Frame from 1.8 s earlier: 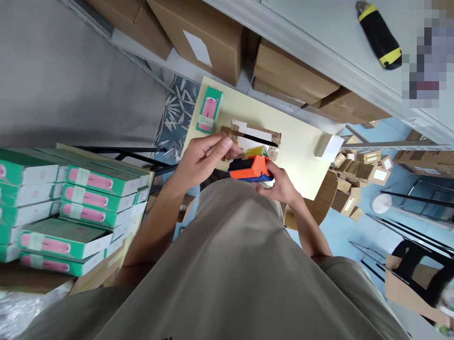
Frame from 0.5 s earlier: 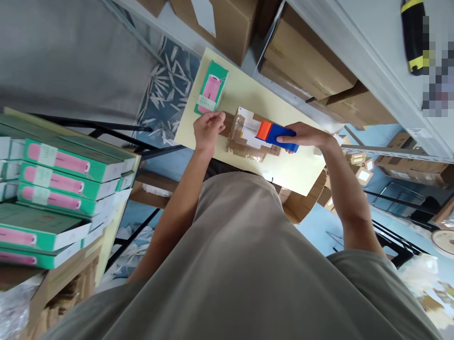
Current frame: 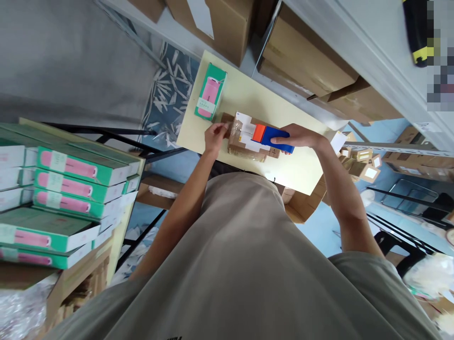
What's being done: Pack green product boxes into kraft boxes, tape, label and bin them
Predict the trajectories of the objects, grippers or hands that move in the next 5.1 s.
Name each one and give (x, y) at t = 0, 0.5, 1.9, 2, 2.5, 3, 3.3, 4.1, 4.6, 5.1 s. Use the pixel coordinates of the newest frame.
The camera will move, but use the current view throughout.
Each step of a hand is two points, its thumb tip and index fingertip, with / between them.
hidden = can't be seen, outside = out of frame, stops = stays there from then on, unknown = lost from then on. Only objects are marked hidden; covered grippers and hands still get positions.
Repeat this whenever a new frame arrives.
orange and blue tape dispenser: (272, 137) (274, 139) (302, 151) (302, 153) (299, 159) stops
small kraft box: (250, 138) (253, 140) (262, 142) (263, 142) (258, 141) (264, 132) (257, 143) (262, 138) (258, 143) (257, 139)
left hand: (231, 119)/(226, 126) (253, 126)/(254, 114) (253, 129)/(252, 116) (254, 129)/(253, 116) (250, 135)/(239, 124) (233, 142)/(233, 134) (229, 146)/(233, 138) (231, 135)/(224, 119) (236, 153)/(235, 155) (232, 144)/(226, 129)
right hand: (269, 144)/(279, 145) (268, 146)/(279, 147) (295, 154)/(298, 154) (295, 157)/(299, 157) (267, 138)/(279, 139) (279, 156)/(281, 143) (274, 155)/(272, 152) (290, 154)/(292, 146) (275, 139)/(280, 124) (278, 145)/(283, 147)

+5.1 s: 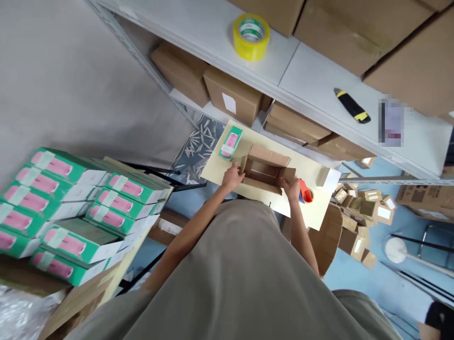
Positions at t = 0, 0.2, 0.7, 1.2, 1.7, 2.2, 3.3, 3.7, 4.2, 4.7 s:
small kraft box: (264, 170) (254, 174) (53, 253) outside outside outside (75, 199) (43, 226) outside outside
clear plastic cushioning wrap: hidden hidden (42, 324) (42, 324) (42, 324) (45, 315) outside outside outside outside
left hand: (244, 175)/(240, 164) (233, 179)/(233, 171) (79, 261)/(78, 252) outside (28, 266)/(30, 259) outside outside outside outside outside
right hand: (281, 175)/(285, 178) (277, 174)/(280, 181) (130, 213)/(152, 197) (46, 247)/(78, 229) (25, 256)/(56, 238) (32, 239)/(67, 225) (112, 181)/(130, 170) (85, 195)/(112, 180) outside (31, 218)/(25, 190)

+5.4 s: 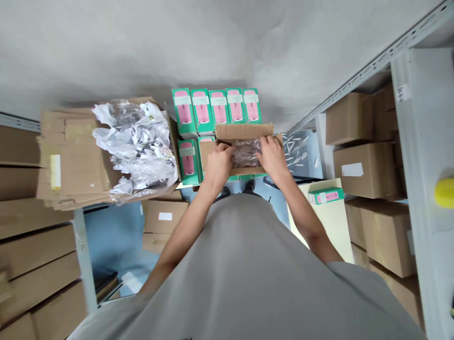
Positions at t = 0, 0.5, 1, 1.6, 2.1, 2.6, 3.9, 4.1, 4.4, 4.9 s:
small kraft box: (245, 151) (238, 156) (265, 187) (337, 249) (349, 255) (352, 258) (336, 246) (331, 242) (342, 238) (278, 175)
green product box with pink picture: (327, 196) (327, 196) (327, 196) (327, 196) (332, 196) (330, 194) (321, 239) (319, 237) (329, 232) (274, 176)
clear plastic cushioning wrap: (245, 153) (243, 155) (261, 173) (311, 227) (325, 239) (325, 239) hidden hidden hidden hidden
left hand: (226, 155)/(235, 149) (220, 157)/(220, 146) (234, 172)/(232, 153) (300, 213)/(303, 204) (322, 207)/(323, 197) (320, 201)/(321, 194) (322, 220)/(327, 213) unknown
right hand: (259, 151)/(257, 144) (266, 151)/(269, 140) (294, 192)/(290, 187) (330, 258)/(316, 255) (338, 264)/(326, 265) (347, 275)/(337, 268) (333, 260)/(338, 260) (335, 261)/(324, 260) (348, 255)/(334, 256) (304, 185)/(298, 187)

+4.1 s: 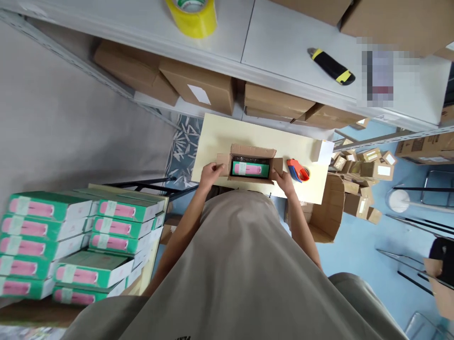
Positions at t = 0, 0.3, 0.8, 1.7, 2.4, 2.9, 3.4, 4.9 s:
small kraft box: (251, 165) (231, 166) (114, 220) (104, 231) outside outside outside (52, 267)
green product box with pink picture: (250, 169) (229, 171) (114, 226) (114, 234) (25, 290) (25, 290) (25, 290) (80, 259)
clear plastic cushioning wrap: hidden hidden hidden outside outside outside outside (39, 280)
right hand: (272, 169)/(274, 175) (253, 166)/(259, 174) (119, 206)/(148, 195) (74, 226)/(107, 210) outside outside/(22, 248) (2, 264)/(30, 250) (90, 232)/(125, 230)

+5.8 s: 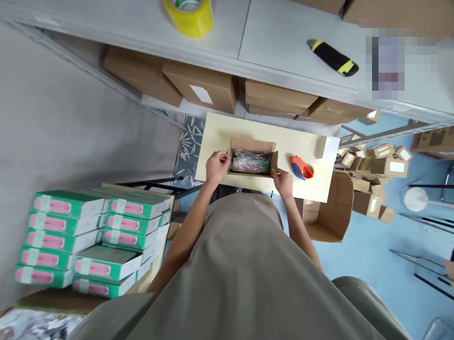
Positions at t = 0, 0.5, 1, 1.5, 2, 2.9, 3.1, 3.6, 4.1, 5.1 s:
orange and blue tape dispenser: (301, 168) (301, 168) (301, 168) (301, 168) (299, 161) (241, 161) (241, 162) (241, 160) (246, 159) (260, 163)
small kraft box: (252, 160) (251, 161) (250, 163) (250, 163) (251, 163) (239, 160) (239, 160) (239, 160) (239, 160) (248, 164)
left hand: (227, 158)/(229, 155) (243, 174)/(243, 171) (236, 162)/(239, 148) (234, 164)/(239, 162) (234, 162)/(236, 161) (224, 153)/(230, 164) (227, 156)/(230, 161) (226, 157)/(228, 158) (224, 156)/(223, 161) (234, 155)/(237, 152)
right hand: (272, 166)/(270, 175) (259, 175)/(257, 169) (266, 166)/(266, 152) (278, 166)/(278, 162) (297, 168)/(298, 169) (241, 167)/(254, 165) (242, 168)/(253, 166) (241, 164)/(255, 163) (244, 161)/(259, 162) (255, 166)/(271, 167)

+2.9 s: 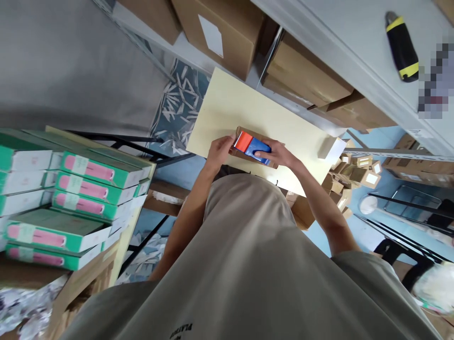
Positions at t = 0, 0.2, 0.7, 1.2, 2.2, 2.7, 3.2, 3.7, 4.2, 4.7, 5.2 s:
orange and blue tape dispenser: (253, 147) (253, 148) (255, 145) (259, 146) (273, 154) (300, 163) (300, 166) stops
small kraft box: (252, 147) (252, 147) (252, 147) (252, 147) (260, 152) (262, 151) (266, 152) (261, 150) (260, 151) (257, 141) (258, 139)
left hand: (234, 132)/(237, 145) (237, 136)/(237, 142) (233, 136)/(234, 138) (227, 134)/(225, 138) (242, 136)/(244, 132) (241, 133)/(242, 132) (242, 135)/(242, 133) (249, 144)/(239, 141) (236, 142)/(235, 139) (233, 150)/(232, 139) (233, 149)/(230, 137)
right hand: (254, 154)/(264, 153) (254, 155)/(262, 154) (254, 151)/(267, 153) (258, 148)/(269, 152) (268, 156)/(280, 161) (295, 167)/(304, 166) unknown

